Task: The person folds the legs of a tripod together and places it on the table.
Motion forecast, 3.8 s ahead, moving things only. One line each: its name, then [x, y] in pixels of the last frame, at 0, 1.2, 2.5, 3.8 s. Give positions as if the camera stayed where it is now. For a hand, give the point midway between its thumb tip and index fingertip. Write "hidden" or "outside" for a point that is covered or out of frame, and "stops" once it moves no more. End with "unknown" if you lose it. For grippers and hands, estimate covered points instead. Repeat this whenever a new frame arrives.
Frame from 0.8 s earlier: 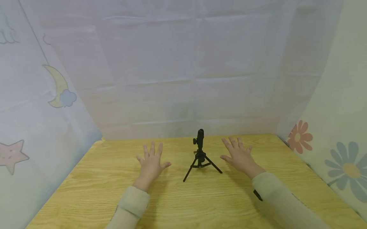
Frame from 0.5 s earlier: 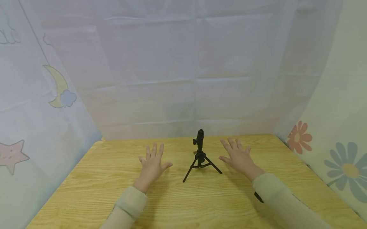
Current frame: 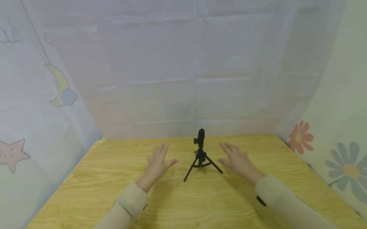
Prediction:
left hand: [176, 152] [194, 143] [204, 136] [204, 137]
right hand: [223, 152] [216, 160] [213, 163] [212, 163]

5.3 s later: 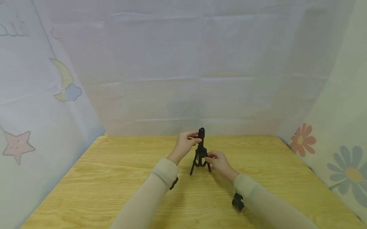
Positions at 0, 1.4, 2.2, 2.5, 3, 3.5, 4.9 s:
left hand: [205, 136] [199, 143] [202, 150] [202, 152] [202, 153] stops
right hand: [209, 159] [211, 165] [211, 170] [210, 170] [209, 170] [209, 170] [206, 171]

